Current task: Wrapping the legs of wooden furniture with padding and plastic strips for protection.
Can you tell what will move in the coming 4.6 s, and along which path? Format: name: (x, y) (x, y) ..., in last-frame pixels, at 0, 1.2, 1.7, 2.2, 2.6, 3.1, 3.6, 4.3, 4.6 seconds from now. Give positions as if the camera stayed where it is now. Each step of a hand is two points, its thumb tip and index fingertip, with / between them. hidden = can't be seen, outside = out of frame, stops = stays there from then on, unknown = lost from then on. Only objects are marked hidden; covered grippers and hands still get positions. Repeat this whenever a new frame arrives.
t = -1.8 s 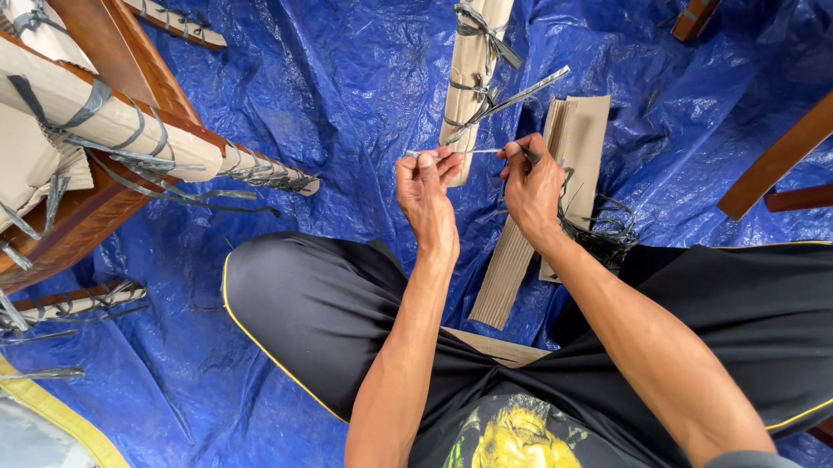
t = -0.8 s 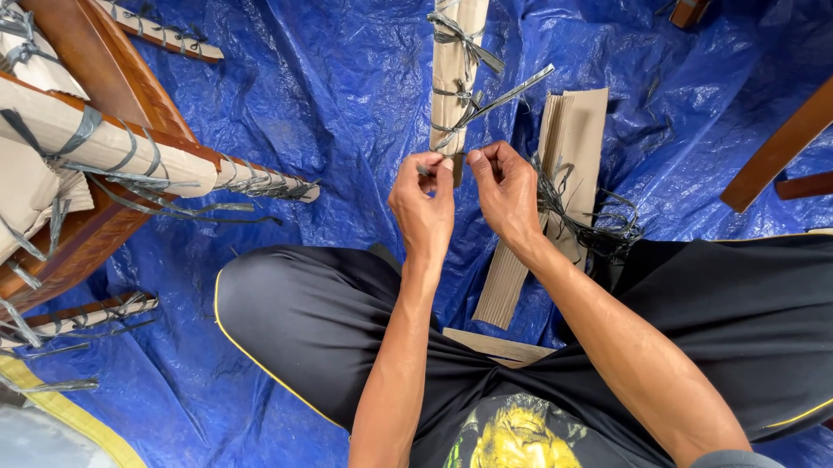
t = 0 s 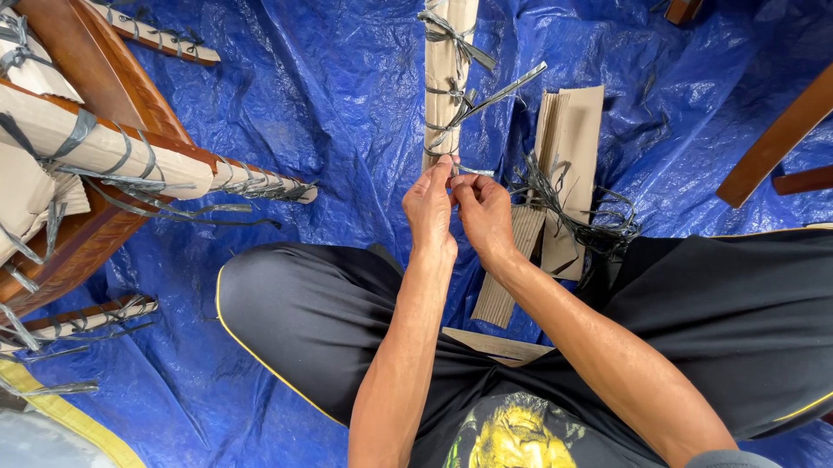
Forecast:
grey plastic strip: (461, 170) (454, 155) (447, 155) (445, 165) stops
bundle of grey plastic strips: (582, 221) (582, 221) (582, 221) (567, 207) (566, 218) (570, 198) (580, 186) (563, 201) (572, 207)
short corrugated cardboard piece: (504, 273) (504, 273) (504, 273) (504, 273) (504, 273) (504, 273) (494, 271) (497, 265) (526, 238)
long cardboard sheets: (569, 169) (569, 169) (569, 169) (569, 169) (569, 169) (569, 169) (561, 187) (563, 180) (582, 176)
left hand: (447, 159)/(458, 160) (451, 167)/(444, 152) (434, 156)/(428, 152) (385, 169)/(374, 161) (462, 176)/(420, 146) (464, 179)/(425, 149) (488, 259)/(471, 246) (492, 250)/(483, 248) (507, 217)/(495, 218)
right hand: (458, 184)/(449, 188) (459, 159)/(450, 161) (473, 149)/(465, 158) (545, 190)/(561, 179) (549, 233)/(567, 223) (558, 206)/(566, 213) (567, 195)/(582, 197) (555, 221)/(571, 211) (550, 228)/(574, 217)

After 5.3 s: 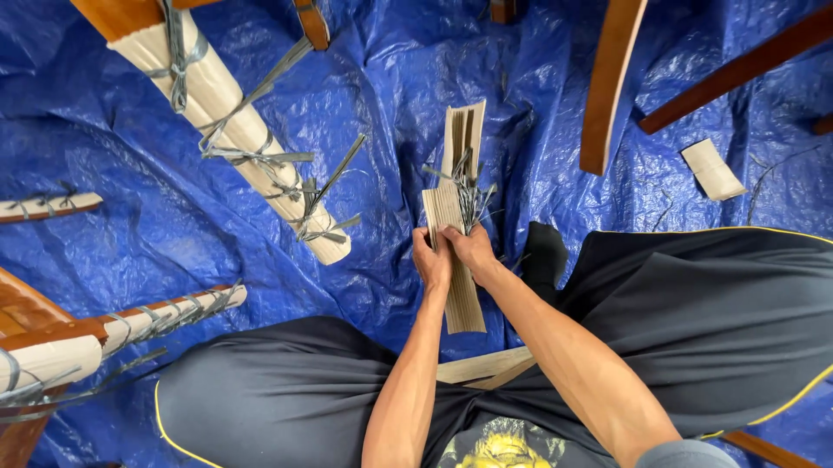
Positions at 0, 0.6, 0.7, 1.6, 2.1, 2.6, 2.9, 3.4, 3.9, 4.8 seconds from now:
bundle of grey plastic strips: (467, 202) (533, 216) (541, 227) (555, 175) (601, 188) (672, 195) (711, 203) (743, 205) (746, 207) (728, 210)
short corrugated cardboard piece: (452, 254) (479, 289) (489, 304) (522, 210) hidden hidden hidden hidden hidden hidden
long cardboard sheets: (462, 195) (608, 208) (652, 227) (640, 211) (678, 195) (671, 182) (659, 189) (646, 194) (657, 191) (684, 192)
left hand: (440, 228)/(432, 232) (399, 232)/(393, 224) (390, 241)/(385, 232) (609, 372)/(609, 370) outside outside/(775, 408) outside/(762, 420) (811, 443)/(753, 405) (824, 439)/(770, 399) (823, 449)/(771, 408)
right hand: (445, 226)/(451, 221) (472, 248)/(464, 239) (477, 261)/(470, 250) (497, 185)/(499, 171) (526, 195)/(533, 188) (548, 195)/(553, 173) (558, 203)/(560, 180) (567, 205)/(567, 175) stops

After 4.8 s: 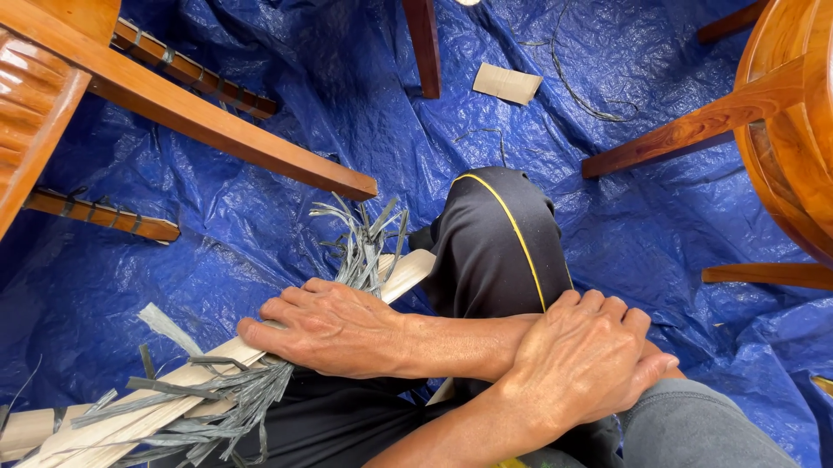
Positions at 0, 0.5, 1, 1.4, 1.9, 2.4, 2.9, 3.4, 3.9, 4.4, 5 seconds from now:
bundle of grey plastic strips: (319, 312) (318, 316) (321, 318) (320, 308) (329, 109) (409, 75) (474, 87) (475, 74) (486, 52) (490, 45) (480, 54)
short corrugated cardboard piece: hidden hidden hidden hidden (273, 287) (386, 217) (483, 215) (453, 212) (478, 199) (446, 191) (446, 191)
long cardboard sheets: (234, 361) (214, 377) (208, 379) (180, 376) (115, 194) (156, 107) (341, 106) (396, 135) stops
long folded cardboard sleeve: hidden hidden hidden hidden hidden hidden hidden (397, 147) (397, 147) (420, 164) (407, 170)
left hand: (670, 362)/(622, 336) (669, 364)/(623, 351) (669, 371)/(618, 369) (678, 373)/(622, 367) (314, 356)/(310, 357) (407, 165)/(396, 142) (465, 210)/(455, 202) (464, 217)/(448, 206) (476, 218)/(467, 218) (472, 193)/(455, 188) (471, 219)/(468, 213)
right hand: (276, 341)/(247, 327) (279, 346)/(242, 331) (281, 339)/(244, 327) (300, 314)/(258, 305) (327, 211)/(323, 191) (402, 138)/(411, 135) (476, 122)/(493, 119) (477, 98)/(502, 83) (483, 73)/(507, 60) (484, 65)/(506, 54) (477, 81)/(502, 72)

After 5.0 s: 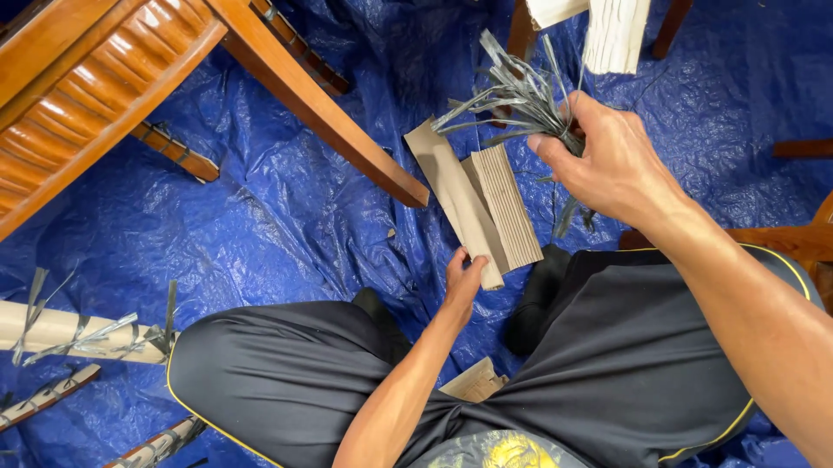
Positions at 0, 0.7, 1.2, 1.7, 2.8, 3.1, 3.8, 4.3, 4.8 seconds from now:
bundle of grey plastic strips: (547, 117) (406, 243) (338, 247) (341, 207) (394, 87) (425, 74) (510, 128) (465, 108) (468, 105)
long folded cardboard sleeve: (453, 203) outside outside (35, 384) (200, 140) (231, 134) (281, 126) (285, 125) (301, 216)
left hand: (485, 257)/(483, 250) (424, 338)/(439, 308) (389, 332)/(413, 307) (385, 299)/(405, 272) (298, 135)/(282, 133) (297, 125)/(286, 132) (277, 113)/(268, 106) (296, 150)/(288, 131) (332, 135)/(371, 137)
right hand: (537, 140)/(561, 139) (390, 236)/(366, 221) (329, 224)/(312, 232) (338, 201)/(341, 202) (388, 82)/(391, 85) (415, 76)/(426, 79) (486, 140)/(492, 113) (467, 135)/(465, 143) (479, 143)/(496, 137)

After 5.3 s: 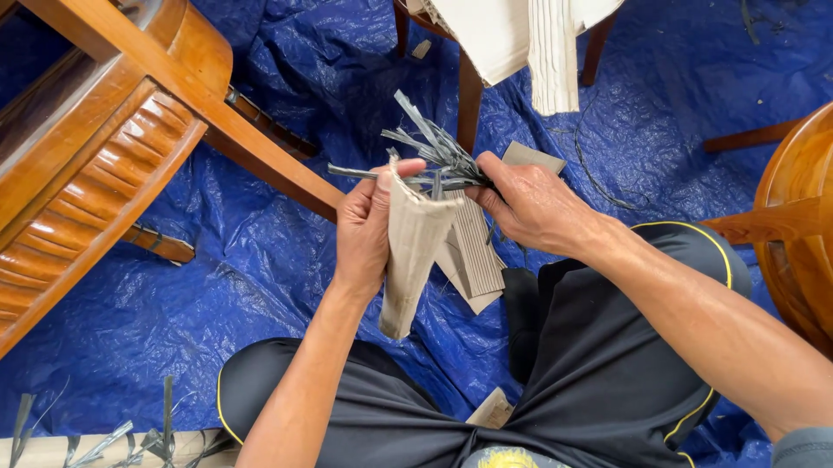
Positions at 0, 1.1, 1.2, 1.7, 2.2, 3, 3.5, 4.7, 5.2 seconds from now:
bundle of grey plastic strips: (449, 162) (461, 249) stops
long folded cardboard sleeve: (411, 247) (343, 249) (321, 244) (327, 184) (305, 183) (297, 167) (300, 168) (296, 183) (298, 196)
grey plastic strip: hidden (389, 146) (399, 101) (383, 92) (377, 112) hidden hidden (266, 113) hidden
left hand: (389, 176)/(419, 167) (292, 186)/(334, 178) (252, 200)/(299, 185) (289, 180)/(295, 179) (273, 172)/(278, 177) (247, 133)/(238, 144) (264, 156)/(262, 121) (271, 154)/(271, 125) (276, 157)/(268, 125)
right hand: (474, 194)/(483, 181) (398, 157)/(386, 171) (419, 127)/(411, 131) (397, 113)/(385, 118) (373, 159)/(366, 144) (316, 191)/(325, 155) (311, 202)/(325, 170) (290, 124)/(286, 94) (230, 139)/(231, 117)

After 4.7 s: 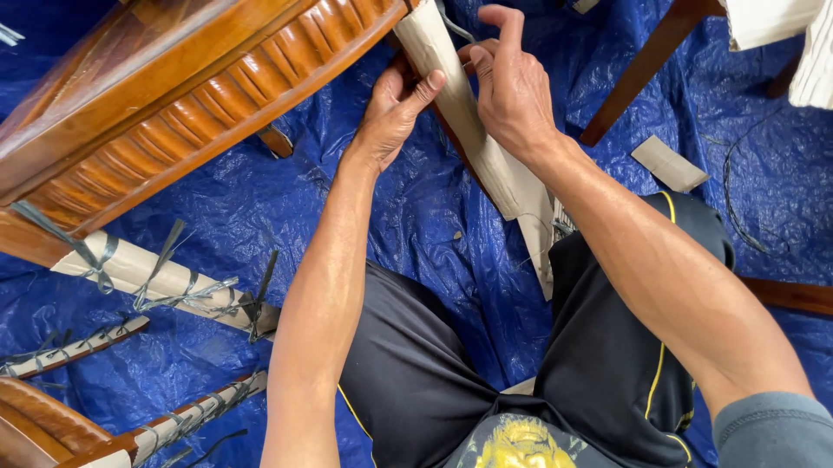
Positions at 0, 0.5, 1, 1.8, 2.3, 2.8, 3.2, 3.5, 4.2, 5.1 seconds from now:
long folded cardboard sleeve: (462, 110) (458, 125) (455, 126) (452, 113) (462, 126) stops
grey plastic strip: (458, 29) hidden hidden (369, 61) (414, 60) (435, 62) (454, 28) (444, 42) (421, 41) (429, 55)
left hand: (440, 75)/(440, 47) (440, 80)/(436, 47) (399, 58)/(416, 42) (391, 53)/(391, 43) (416, 57)/(414, 49) (422, 58)/(418, 52) (436, 70)/(430, 63) (432, 70)/(423, 66) (424, 62)/(423, 34) (422, 41)/(435, 75)
right hand: (477, 48)/(486, 14) (420, 45)/(425, 23) (413, 50)/(428, 34) (410, 43)/(448, 26) (421, 39)/(443, 30) (440, 45)/(431, 32) (437, 38)/(438, 36) (434, 47)/(432, 39) (431, 54)/(426, 50) (433, 60)/(432, 50)

